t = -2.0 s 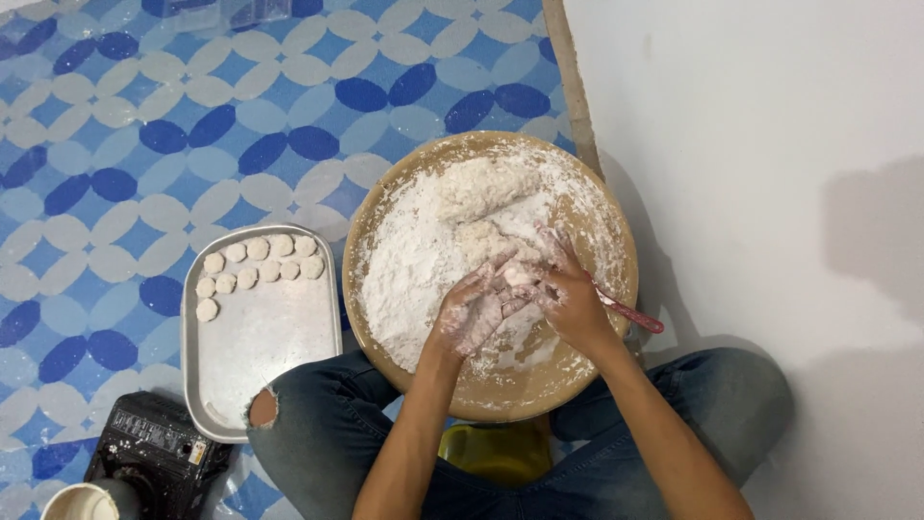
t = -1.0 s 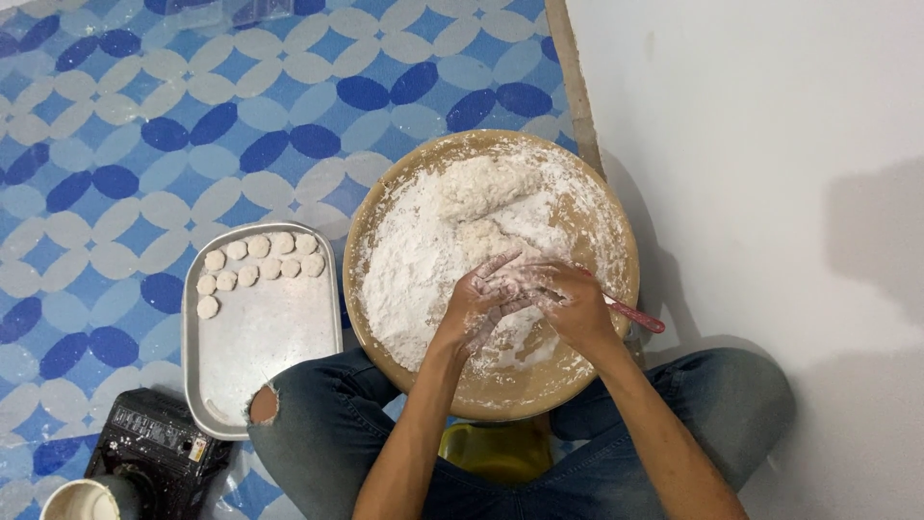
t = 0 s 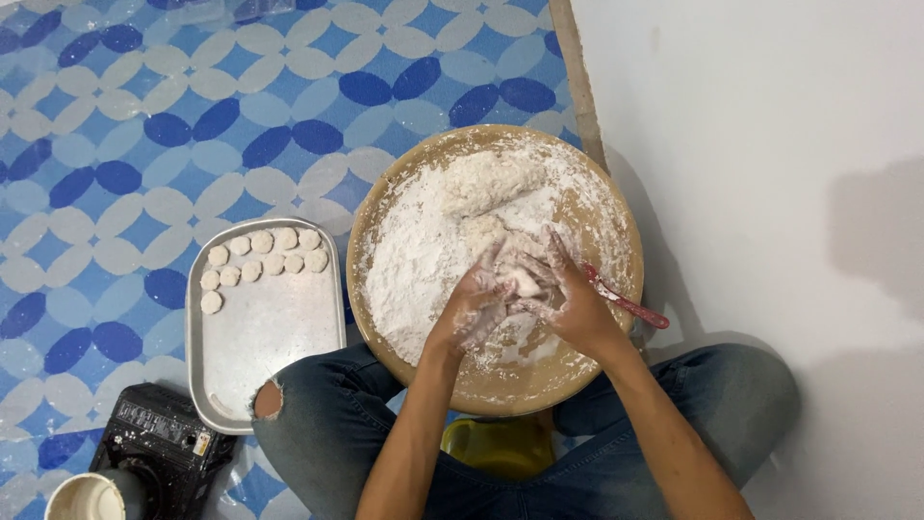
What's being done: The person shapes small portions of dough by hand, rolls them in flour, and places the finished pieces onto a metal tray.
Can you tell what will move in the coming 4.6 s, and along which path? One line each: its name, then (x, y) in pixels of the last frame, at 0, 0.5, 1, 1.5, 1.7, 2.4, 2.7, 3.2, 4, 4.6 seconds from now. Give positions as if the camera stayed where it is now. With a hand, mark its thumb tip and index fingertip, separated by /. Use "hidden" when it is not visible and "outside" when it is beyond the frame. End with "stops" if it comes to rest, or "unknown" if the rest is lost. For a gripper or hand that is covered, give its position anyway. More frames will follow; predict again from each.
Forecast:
left hand: (499, 279)/(493, 247) (509, 283)/(475, 228) (508, 281)/(502, 235) (520, 287)/(501, 239) (518, 290)/(503, 243) (511, 284)/(502, 247) (506, 286)/(495, 245) (495, 274)/(487, 240) (507, 285)/(506, 256) (512, 285)/(499, 245)
right hand: (529, 310)/(540, 242) (520, 304)/(533, 245) (551, 295)/(547, 247) (518, 297)/(521, 267) (516, 293)/(520, 264) (510, 309)/(519, 244) (518, 307)/(522, 246) (512, 312)/(524, 257) (517, 306)/(524, 267) (523, 311)/(528, 261)

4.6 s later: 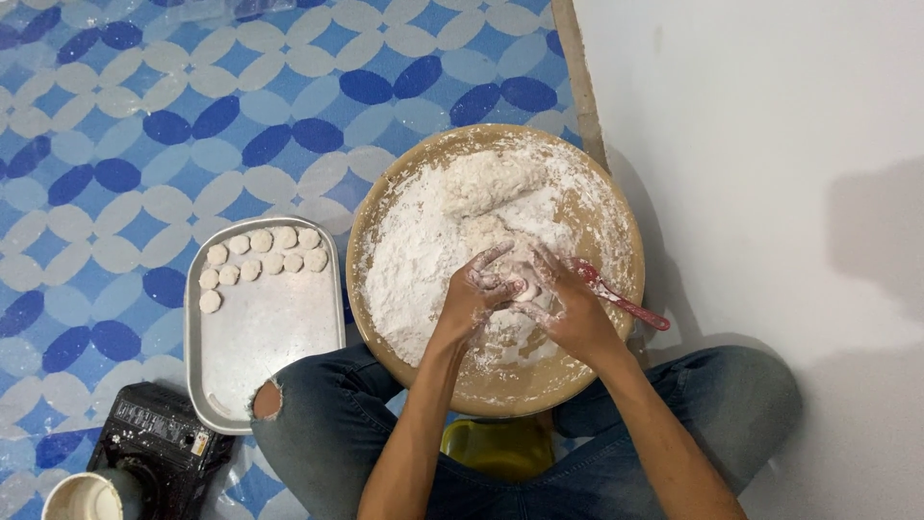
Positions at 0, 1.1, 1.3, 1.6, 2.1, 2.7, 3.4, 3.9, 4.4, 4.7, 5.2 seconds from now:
small white dough ball: (524, 289) (554, 271) (550, 265) (516, 267) (538, 284) (535, 279) (534, 291) (519, 278) (509, 275) (532, 289) (523, 285)
left hand: (518, 286)/(504, 246) (478, 252)/(538, 255) (476, 257)/(524, 256) (505, 272)/(513, 255) (518, 293)/(502, 256) (514, 278)/(510, 234) (504, 264)/(499, 250) (508, 280)/(493, 244) (511, 281)/(494, 242) (506, 287)/(505, 249) (514, 286)/(492, 237)
right hand: (528, 313)/(534, 262) (564, 286)/(575, 265) (554, 289)/(559, 267) (549, 291)/(546, 274) (538, 291)/(545, 267) (540, 297)/(556, 264) (531, 302)/(540, 272) (536, 305)/(548, 258) (520, 309)/(538, 248) (535, 295)/(543, 276) (527, 313)/(539, 259)

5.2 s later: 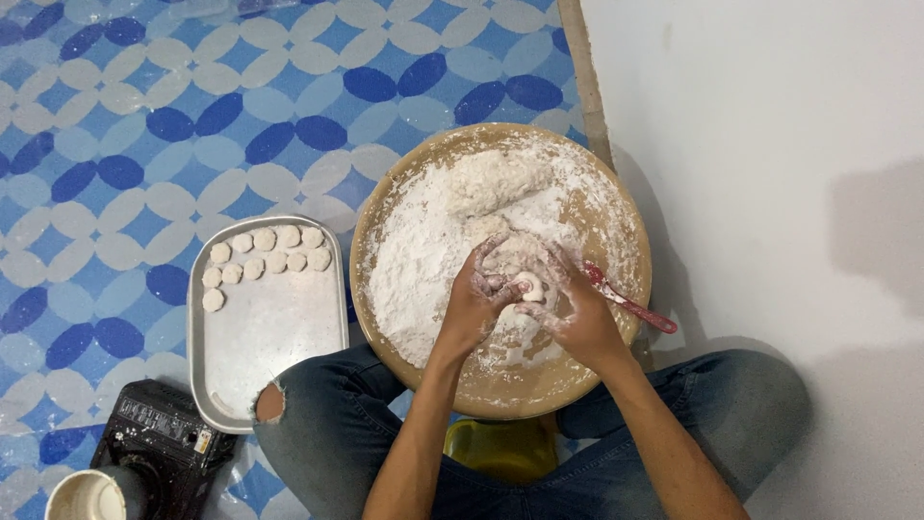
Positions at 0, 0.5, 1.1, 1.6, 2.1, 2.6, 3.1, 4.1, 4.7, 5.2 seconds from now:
small white dough ball: (528, 286) (525, 286) (524, 277) (530, 288) (538, 299) (529, 294) (502, 309) hidden hidden hidden
left hand: (519, 287)/(497, 237) (508, 287)/(493, 249) (527, 290)/(518, 250) (527, 293)/(511, 248) (541, 312)/(519, 243) (536, 298)/(523, 247) (500, 286)/(509, 237) (411, 279)/(483, 229) (420, 387)/(392, 305) (472, 262)/(487, 234)
right hand: (533, 314)/(545, 260) (526, 322)/(538, 263) (529, 312)/(539, 268) (524, 321)/(539, 270) (529, 313)/(548, 275) (537, 305)/(540, 285) (534, 288)/(530, 209) (433, 330)/(436, 247) (449, 310)/(421, 235) (448, 309)/(433, 245)

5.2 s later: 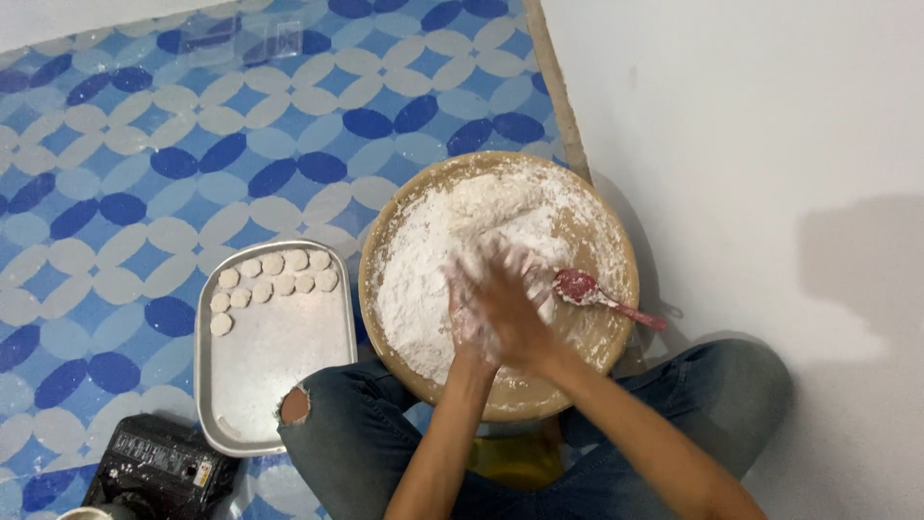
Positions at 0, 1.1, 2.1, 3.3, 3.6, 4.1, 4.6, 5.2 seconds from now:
left hand: (479, 269)/(488, 248) (517, 298)/(508, 266) (521, 294)/(516, 266) (516, 303)/(496, 274) (521, 313)/(504, 280) (508, 325)/(497, 281) (539, 316)/(509, 261) (438, 293)/(491, 255)
right hand: (462, 309)/(448, 251) (532, 319)/(539, 276) (547, 319)/(536, 295) (539, 323)/(540, 292) (529, 325)/(536, 303) (542, 315)/(529, 297) (544, 314)/(533, 293) (576, 278)/(569, 272)

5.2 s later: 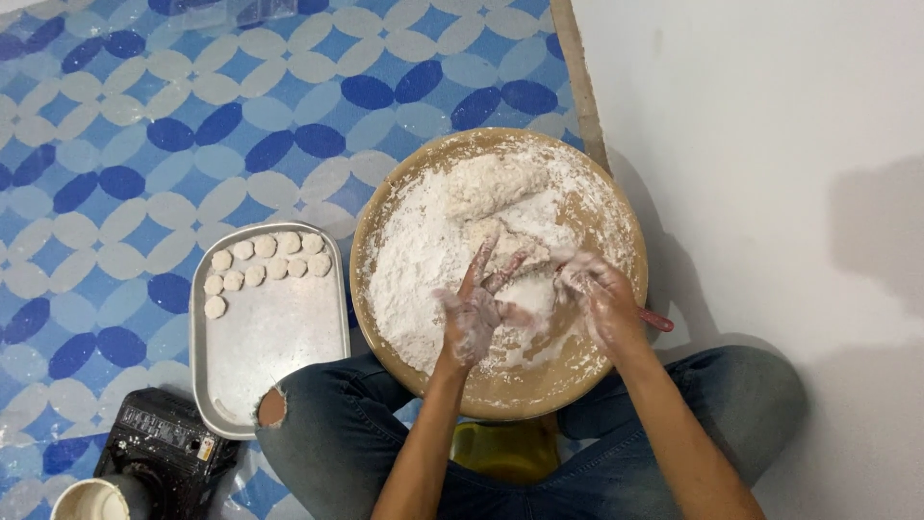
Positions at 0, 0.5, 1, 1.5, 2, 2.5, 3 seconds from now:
left hand: (426, 288)/(488, 245) (417, 270)/(496, 243) (458, 279)/(496, 246) (499, 290)/(496, 267) (525, 306)/(521, 295) (491, 275)/(500, 276) (502, 278)/(505, 276)
right hand: (579, 274)/(572, 267) (544, 306)/(542, 282) (553, 315)/(538, 318) (564, 292)/(558, 286) (584, 256)/(523, 280) (572, 252)/(518, 267) (545, 306)/(548, 277)

